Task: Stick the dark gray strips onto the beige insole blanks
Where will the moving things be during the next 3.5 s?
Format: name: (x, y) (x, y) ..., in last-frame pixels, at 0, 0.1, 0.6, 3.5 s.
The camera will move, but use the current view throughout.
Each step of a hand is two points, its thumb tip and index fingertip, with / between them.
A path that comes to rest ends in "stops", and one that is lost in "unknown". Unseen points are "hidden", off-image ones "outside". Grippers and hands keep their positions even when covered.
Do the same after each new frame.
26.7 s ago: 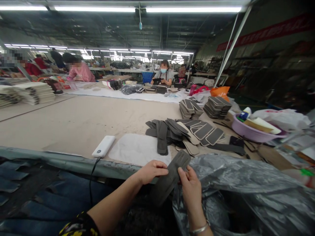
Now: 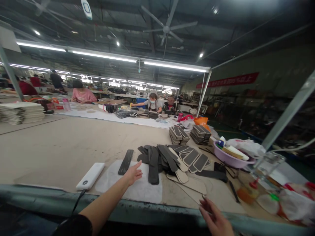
pile of dark gray strips: (157, 161) (157, 161) (158, 160) (215, 168)
left hand: (141, 161)/(140, 165) (143, 157)/(141, 163) (149, 153)/(147, 159) (189, 154)/(185, 151)
right hand: (199, 200)/(200, 190) (193, 186)/(195, 179) (169, 162)/(175, 157) (156, 181)/(154, 179)

